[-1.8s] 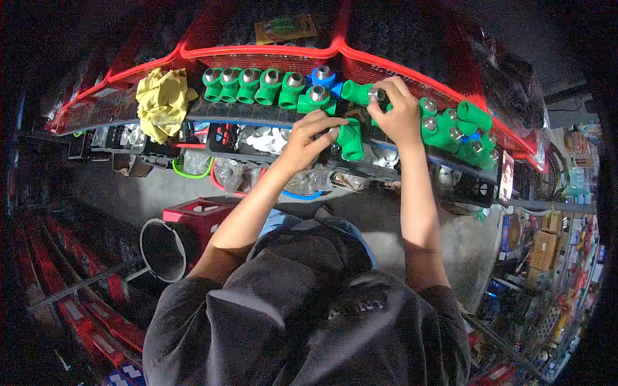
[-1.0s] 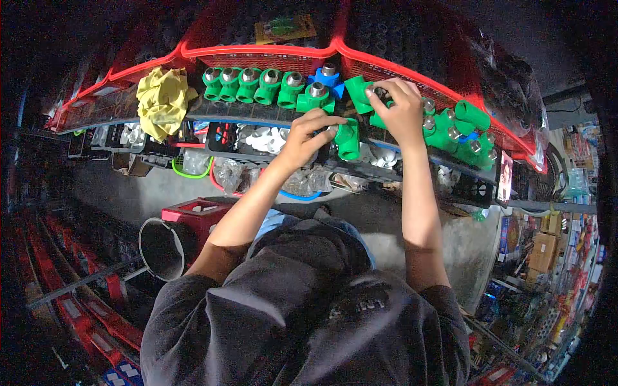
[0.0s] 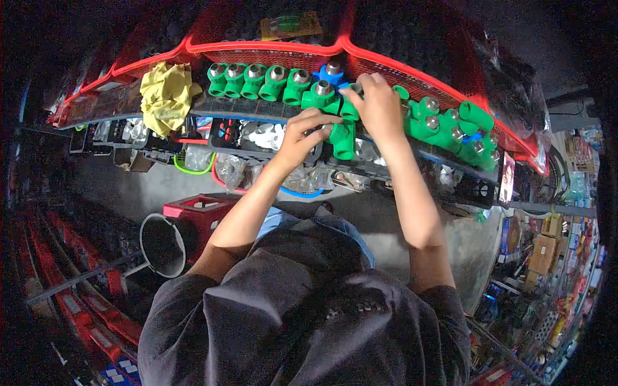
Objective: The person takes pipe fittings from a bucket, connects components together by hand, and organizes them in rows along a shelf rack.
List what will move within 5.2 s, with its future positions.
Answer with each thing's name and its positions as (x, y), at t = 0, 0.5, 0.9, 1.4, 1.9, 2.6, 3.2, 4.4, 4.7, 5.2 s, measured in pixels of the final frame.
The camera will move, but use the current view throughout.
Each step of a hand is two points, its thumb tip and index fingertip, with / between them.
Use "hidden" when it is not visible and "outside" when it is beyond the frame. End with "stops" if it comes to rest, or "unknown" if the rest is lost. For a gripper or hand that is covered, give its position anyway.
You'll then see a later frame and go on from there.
green tee fitting with metal thread: (342, 139) (341, 140) (356, 144) (378, 131) (376, 114) (379, 111) (379, 117) (371, 132) (379, 119) (383, 112)
green tee fitting with metal thread: hidden hidden (394, 116) (398, 112) (397, 122) (401, 137) (428, 184) (425, 187) (424, 187) (408, 193)
plain green tee fitting: (400, 95) (400, 95) (400, 95) (400, 95) (400, 95) (400, 95) (400, 95) (397, 103) (405, 150) (397, 161)
left hand: (328, 133)/(337, 122) (327, 134)/(319, 116) (346, 143)/(340, 122) (366, 136)/(370, 116) (369, 113)/(373, 102) (371, 111)/(375, 98) (374, 116)/(376, 104) (362, 136)/(364, 121) (363, 126)/(375, 108) (375, 108)/(379, 95)
right hand: (345, 90)/(361, 87) (358, 103)/(363, 86) (360, 160)/(369, 137) (397, 117)/(399, 103) (400, 129)/(400, 116) (418, 137)/(411, 131) (446, 174)/(443, 161) (411, 109)/(416, 101) (422, 159)/(428, 153) (408, 168)/(411, 164)

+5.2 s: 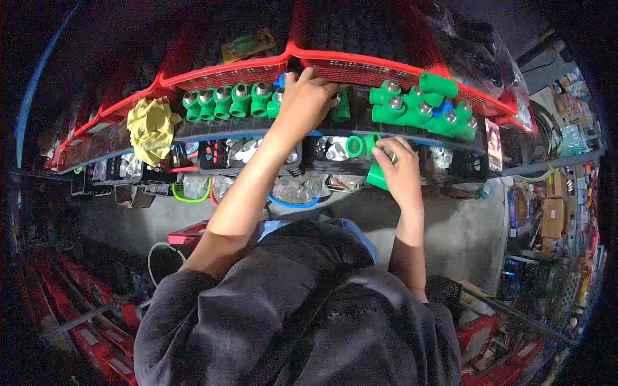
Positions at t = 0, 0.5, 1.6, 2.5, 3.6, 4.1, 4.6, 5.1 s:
green tee fitting with metal thread: (380, 175) (350, 155) (379, 173) (374, 170) (370, 170) (356, 181) (369, 141) (364, 101)
plain green tee fitting: (361, 146) (340, 130) (365, 142) (357, 141) (353, 141) (330, 159) (332, 145) (318, 135)
left hand: (333, 101)/(335, 89) (333, 96)/(334, 86) (337, 110)/(348, 84) (329, 116)/(345, 83) (325, 112)/(336, 82) (332, 167)/(344, 148) (314, 135)/(346, 136) (301, 128)/(326, 123)
right hand: (375, 151)/(378, 146) (346, 133)/(352, 129) (376, 146)/(381, 143) (370, 145)/(373, 142) (365, 144)/(370, 140) (347, 156)/(348, 153) (378, 144)/(381, 125) (361, 105)/(364, 79)

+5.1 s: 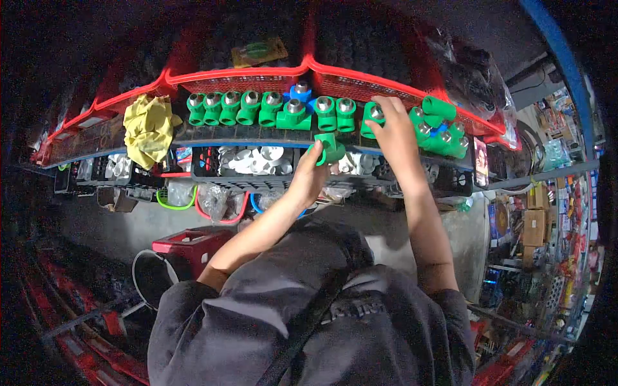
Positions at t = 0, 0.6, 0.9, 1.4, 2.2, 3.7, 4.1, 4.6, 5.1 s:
plain green tee fitting: (329, 149) (318, 151) (325, 151) (384, 169) (274, 154) (180, 114) stops
left hand: (314, 141)/(335, 138) (309, 149)/(320, 139) (336, 165)/(320, 129) (383, 193)/(380, 146) (275, 174)/(260, 166) (168, 132)/(163, 115) (157, 134)/(154, 121) (108, 245)/(119, 260) (151, 233)/(169, 234)
right hand: (370, 123)/(376, 99) (360, 118)/(361, 92) (360, 130)/(367, 107) (384, 173)/(389, 151) (279, 165)/(284, 133) (178, 113)/(177, 110) (194, 142)/(195, 129) (287, 295)/(290, 287) (306, 326)/(309, 325)

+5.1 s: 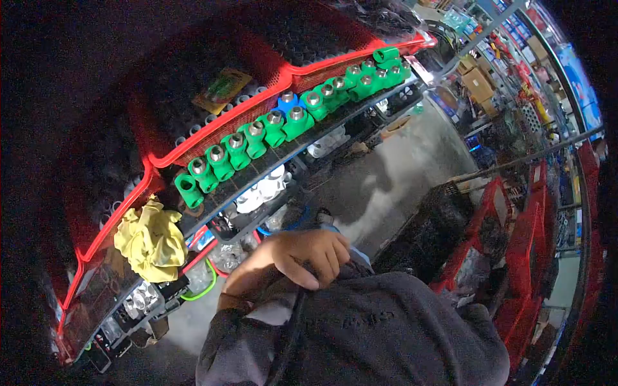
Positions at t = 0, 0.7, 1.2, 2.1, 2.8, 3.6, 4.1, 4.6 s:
green tee fitting with metal thread: (386, 56) (386, 56) (382, 55) (387, 101) (384, 128) (303, 193) (237, 232) (190, 222)
crumpled yellow cloth: (151, 241) (151, 241) (151, 241) (151, 241) (151, 241) (151, 241) (138, 242) (132, 252)
left hand: (310, 291)/(311, 281) (381, 117)/(382, 118) (374, 92)/(362, 79) (392, 115)/(379, 94) (388, 143)/(373, 114) (317, 218)/(274, 189) (157, 241)/(144, 231) (147, 251)/(135, 244)
right hand: (400, 274)/(400, 272) (401, 91)/(404, 83) (379, 70)/(385, 65) (386, 120)/(389, 102) (389, 134)/(382, 117) (317, 197)/(305, 176) (251, 238)/(242, 216) (201, 230)/(193, 201)

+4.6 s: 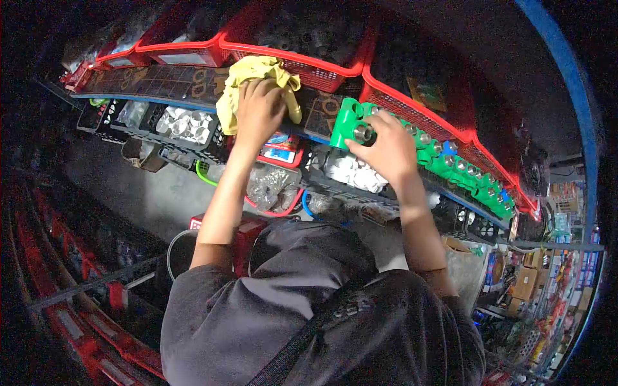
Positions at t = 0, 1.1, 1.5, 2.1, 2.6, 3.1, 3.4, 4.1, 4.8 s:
plain green tee fitting: (349, 106) (323, 109) (333, 111) stops
green tee fitting with metal thread: (348, 128) (346, 114) (349, 117) (350, 115) stops
green tee fitting with metal thread: (486, 194) (486, 194) (486, 194) (486, 194) (486, 194) (486, 194) (486, 194) (487, 200) (487, 207)
left hand: (280, 102)/(280, 87) (318, 128)/(327, 91) (328, 128)/(335, 93) (331, 126)/(337, 91) (335, 121)/(333, 95) (428, 174)/(429, 161) (474, 205)/(477, 194) (492, 183)/(495, 176) (495, 192)/(494, 182)
right hand: (351, 142)/(367, 122) (347, 122)/(363, 111) (352, 120)/(364, 108) (359, 120)/(363, 102) (380, 152)/(387, 136) (482, 219)/(485, 216) (499, 202)/(506, 199) (486, 205)/(496, 197) (489, 214)/(496, 203)

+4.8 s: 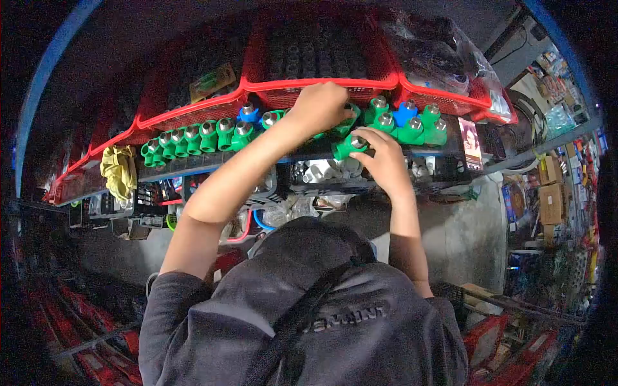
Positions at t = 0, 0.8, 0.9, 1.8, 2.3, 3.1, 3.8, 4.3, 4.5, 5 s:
green tee fitting with metal thread: (351, 146) (356, 125) (356, 124) (354, 119) (338, 130) stops
green tee fitting with metal thread: (347, 120) (336, 129) (336, 129) (337, 123) (336, 116) stops
green tee fitting with metal thread: (383, 124) (383, 124) (383, 124) (383, 124) (383, 124) (383, 134) (385, 136) (387, 137) stops
left hand: (350, 118)/(341, 106) (339, 120)/(322, 113) (336, 118)/(324, 114) (336, 137)/(333, 100) (343, 127)/(332, 97) (373, 102)/(378, 93) (378, 109)/(375, 109) (380, 107)/(378, 105) (381, 108)/(378, 105) (386, 103)/(376, 95)
right hand: (354, 153)/(358, 132) (365, 126)/(349, 110) (364, 123)/(348, 107) (360, 132)/(354, 101) (383, 123)/(390, 96) (382, 132)/(389, 124) (396, 132)/(400, 130) unknown

